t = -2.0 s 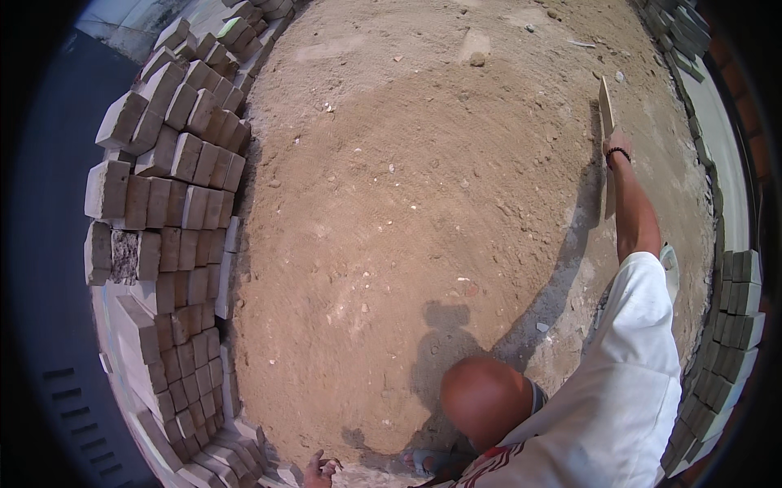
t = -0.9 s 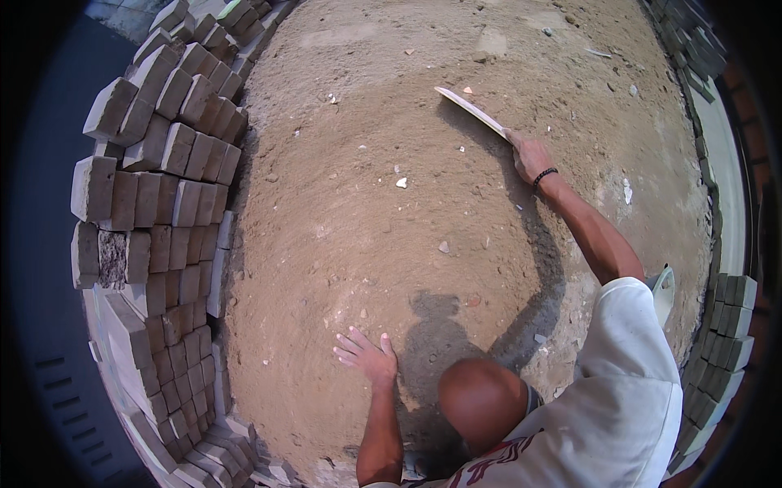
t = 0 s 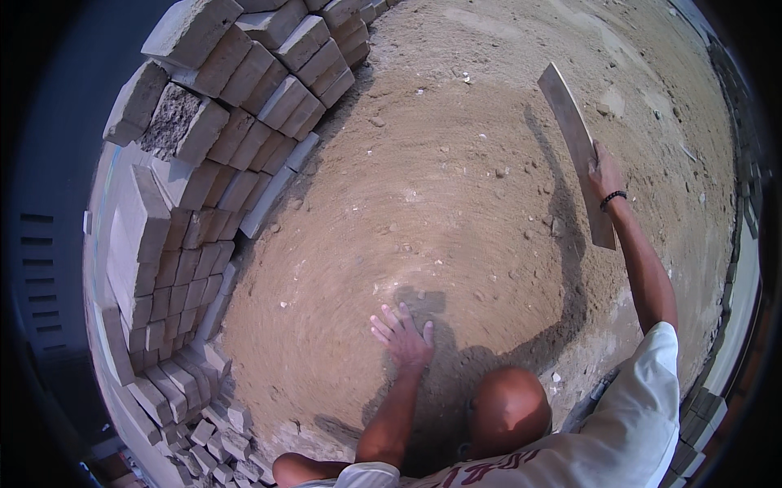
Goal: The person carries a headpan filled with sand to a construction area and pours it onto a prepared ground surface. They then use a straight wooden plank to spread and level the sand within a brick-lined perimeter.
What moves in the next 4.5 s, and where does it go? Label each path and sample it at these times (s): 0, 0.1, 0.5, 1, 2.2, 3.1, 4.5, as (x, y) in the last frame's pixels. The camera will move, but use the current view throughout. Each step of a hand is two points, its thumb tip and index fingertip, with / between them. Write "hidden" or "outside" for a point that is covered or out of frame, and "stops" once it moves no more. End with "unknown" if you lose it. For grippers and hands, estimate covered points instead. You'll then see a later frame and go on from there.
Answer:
wooden plank: (582, 152) (576, 124) (431, 121) (430, 117) (415, 349) (409, 394) (606, 251)
left hand: (429, 323)/(400, 305) (433, 322)/(403, 304) (436, 325)/(406, 305) (439, 325)/(409, 306) (357, 408)/(354, 396) (274, 399)/(267, 389) (299, 478)/(283, 462)
right hand: (592, 160)/(594, 142) (582, 125)/(582, 111) (459, 133)/(444, 119) (450, 113)/(442, 104) (433, 353)/(408, 346) (418, 393)/(398, 391) (603, 251)/(606, 245)

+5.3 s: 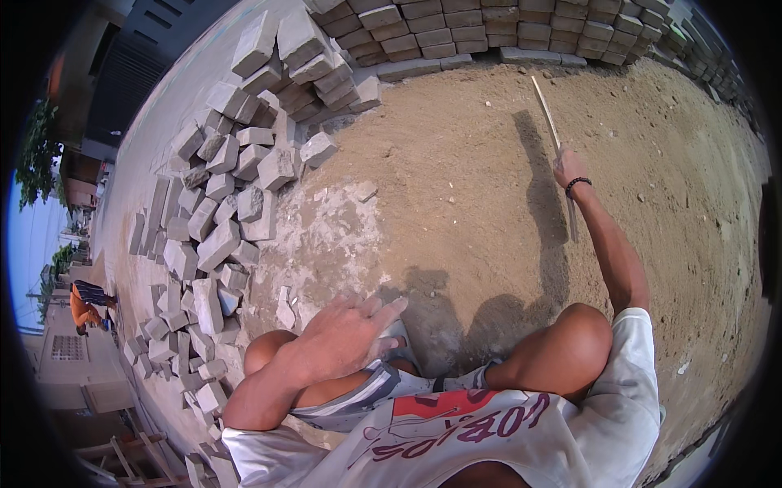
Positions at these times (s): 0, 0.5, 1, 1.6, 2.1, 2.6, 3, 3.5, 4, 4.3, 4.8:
wooden plank: (557, 152) (441, 200) (480, 222) (482, 286) (602, 240) (489, 230) (442, 306) (621, 289) (585, 244) (560, 237) (688, 332)
red and white wrapper scrap: hidden hidden (349, 188) (361, 188) (368, 189) (330, 215) stops
left hand: (389, 342)/(398, 303) (375, 358)/(382, 313) (384, 370)/(397, 324) (362, 192)/(354, 180) (366, 188)/(362, 189) (324, 232)/(316, 223) (383, 205)/(379, 192) (384, 218)/(383, 196) (381, 232)/(386, 207) (368, 203)/(372, 178) (426, 267)/(443, 247)
right hand: (555, 162)/(557, 158) (451, 208)/(448, 201) (495, 238)/(489, 218) (501, 296)/(493, 286) (607, 245)/(611, 228) (504, 256)/(500, 231) (469, 305)/(464, 286) (621, 288)/(627, 287) (575, 264)/(584, 253) (562, 246)/(564, 239) (689, 330)/(691, 330)

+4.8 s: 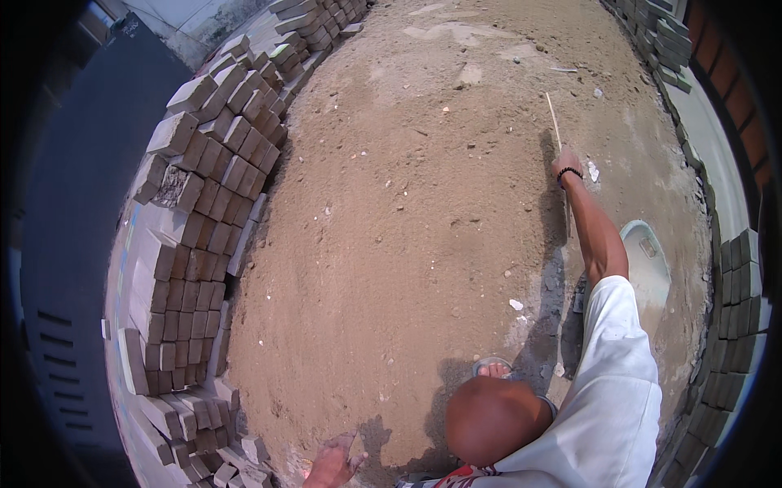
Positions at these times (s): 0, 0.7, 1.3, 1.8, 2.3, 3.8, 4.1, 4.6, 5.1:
wooden plank: (561, 159) (384, 225) (344, 419) (300, 365) (290, 304) (506, 236) (487, 253) (468, 240) (406, 285)
left hand: (359, 454)/(351, 434) (385, 479)/(371, 465) outside outside outside outside (366, 478)/(363, 460) (375, 432)/(367, 416) (384, 364)/(389, 350)
right hand: (558, 158)/(559, 153) (382, 234)/(377, 226) (360, 412)/(346, 410) (303, 359)/(296, 353) (289, 306)/(286, 299) (507, 234)/(510, 222) (503, 249)/(505, 235) (473, 254)/(476, 235) (416, 299)/(409, 280)

